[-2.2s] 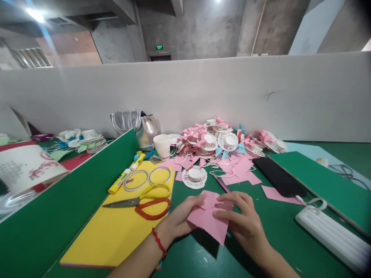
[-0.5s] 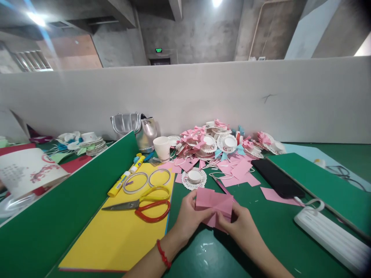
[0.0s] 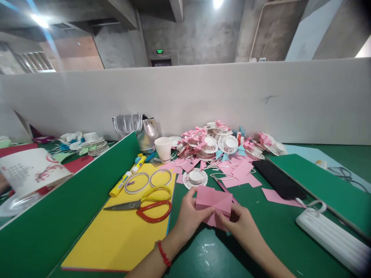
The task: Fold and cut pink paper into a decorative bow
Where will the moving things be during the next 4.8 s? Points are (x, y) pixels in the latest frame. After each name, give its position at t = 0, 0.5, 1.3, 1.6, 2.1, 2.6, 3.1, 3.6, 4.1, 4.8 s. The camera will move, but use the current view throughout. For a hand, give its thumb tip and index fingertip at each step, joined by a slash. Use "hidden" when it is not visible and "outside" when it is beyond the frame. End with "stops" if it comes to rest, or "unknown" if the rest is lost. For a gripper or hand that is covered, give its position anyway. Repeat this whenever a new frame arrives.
creased pink paper square: (214, 206) (212, 208) (216, 211) (208, 203) (212, 208) (211, 206) (220, 218) (213, 208) (204, 211) (203, 205)
pink utility knife: (224, 188) (224, 188) (224, 188) (224, 188) (224, 188) (224, 188) (224, 188) (224, 188) (229, 195) (231, 195)
left hand: (216, 208)/(207, 194) (213, 208)/(204, 193) (219, 210)/(214, 215) (210, 201)/(208, 204) (212, 208)/(206, 193) (217, 208)/(211, 198) (217, 220)/(211, 203) (213, 208)/(205, 196) (195, 201)/(192, 184) (206, 220)/(210, 222)
right hand: (218, 211)/(215, 212) (228, 203)/(225, 202) (219, 212)/(218, 215) (222, 208)/(224, 214) (218, 210)/(217, 216) (221, 212)/(219, 214) (220, 209)/(218, 209) (224, 213)/(221, 213) (233, 201)/(226, 192) (235, 197)/(228, 191)

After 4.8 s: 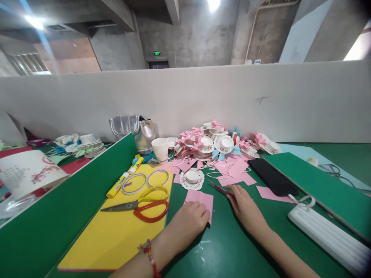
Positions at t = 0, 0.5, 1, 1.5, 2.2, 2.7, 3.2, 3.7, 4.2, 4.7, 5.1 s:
creased pink paper square: (199, 204) (195, 202) (193, 201) (192, 201) (194, 206) (194, 207) (197, 209) (197, 209) (196, 208) (202, 212) (202, 212)
pink utility knife: (225, 193) (232, 208) (228, 199) (229, 218) (228, 220) (230, 220) (231, 222) (232, 222) (231, 218) (235, 220) (237, 218)
left hand: (202, 218)/(206, 220) (200, 213)/(203, 218) (200, 215)/(206, 217) (198, 214)/(202, 220) (201, 220)/(206, 227) (202, 224)/(207, 229) (213, 246)/(213, 227) (213, 248)/(213, 225) (212, 247)/(213, 224) (218, 255)/(219, 230) (216, 253)/(217, 233)
right hand: (230, 195)/(224, 190) (221, 194)/(221, 200) (230, 200)/(225, 201) (231, 219)/(231, 222) (229, 221)/(230, 225) (230, 220)/(231, 226) (226, 221)/(226, 226) (228, 221)/(232, 226) (226, 218)/(228, 223) (230, 220)/(229, 223) (222, 219)/(220, 222)

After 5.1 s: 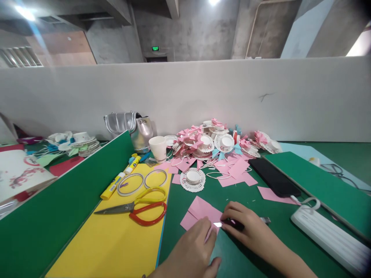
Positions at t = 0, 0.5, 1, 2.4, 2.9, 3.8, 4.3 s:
pink utility knife: (239, 223) (239, 221) (240, 220) (245, 228) (247, 230) (240, 223) (239, 221)
left hand: (217, 260)/(218, 238) (219, 264)/(218, 233) (215, 260)/(217, 235) (206, 233)/(214, 237) (211, 239)/(218, 241) (214, 254)/(219, 245) (215, 254)/(219, 246)
right hand: (223, 223)/(221, 226) (223, 222)/(221, 226) (223, 221)/(222, 226) (227, 224)/(228, 231) (226, 227)/(224, 233) (222, 223)/(221, 229) (222, 221)/(221, 226)

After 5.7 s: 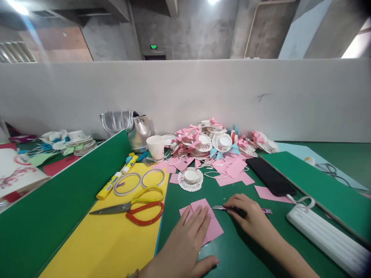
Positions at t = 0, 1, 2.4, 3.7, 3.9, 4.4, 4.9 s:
pink utility knife: (242, 210) (240, 216) (238, 222) (236, 226) (235, 227) (238, 224) (243, 210)
right hand: (229, 208)/(223, 210) (222, 212)/(218, 218) (220, 217)/(216, 222) (220, 221)/(221, 227) (220, 222)/(220, 227) (224, 218)/(224, 223) (231, 204)/(230, 208)

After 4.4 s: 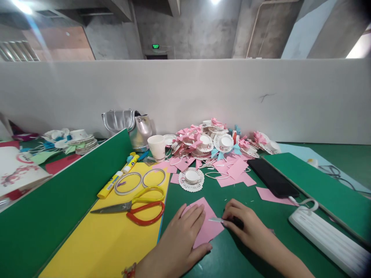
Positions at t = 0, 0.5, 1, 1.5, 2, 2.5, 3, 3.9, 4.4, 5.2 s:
pink utility knife: (239, 225) (244, 212) (254, 219) (243, 223) (242, 216) (238, 217) (240, 221) (242, 227) (240, 229) (236, 228)
left hand: (212, 250)/(211, 214) (209, 253)/(208, 221) (204, 244)/(206, 228) (214, 258)/(211, 217) (217, 268)/(214, 215) (216, 269)/(214, 216) unknown
right hand: (225, 219)/(225, 224) (232, 205)/(231, 209) (236, 211)/(235, 215) (227, 217)/(226, 222) (225, 211)/(223, 216) (223, 215)/(221, 220) (224, 216)/(222, 223) (225, 219)/(224, 226) (225, 219)/(224, 227) (224, 221)/(224, 229)

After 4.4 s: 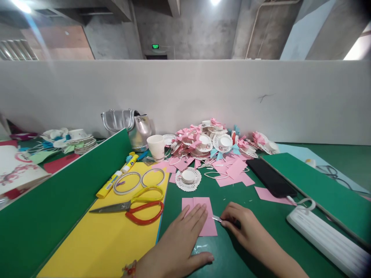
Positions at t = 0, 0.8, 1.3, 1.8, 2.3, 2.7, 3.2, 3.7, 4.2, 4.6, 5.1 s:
pink utility knife: (239, 228) (234, 227) (233, 227) (236, 227) (233, 228) (231, 228) (231, 229) (233, 230) (245, 216) (246, 228) (241, 228)
right hand: (223, 219)/(222, 226) (223, 221)/(223, 228) (222, 221)/(222, 227) (220, 218)/(219, 225) (219, 220)/(218, 227) (219, 221)/(218, 228) (220, 223)/(219, 231) (222, 222)/(223, 232) (230, 205)/(226, 208) (229, 223)/(225, 228) (225, 227)/(219, 231)

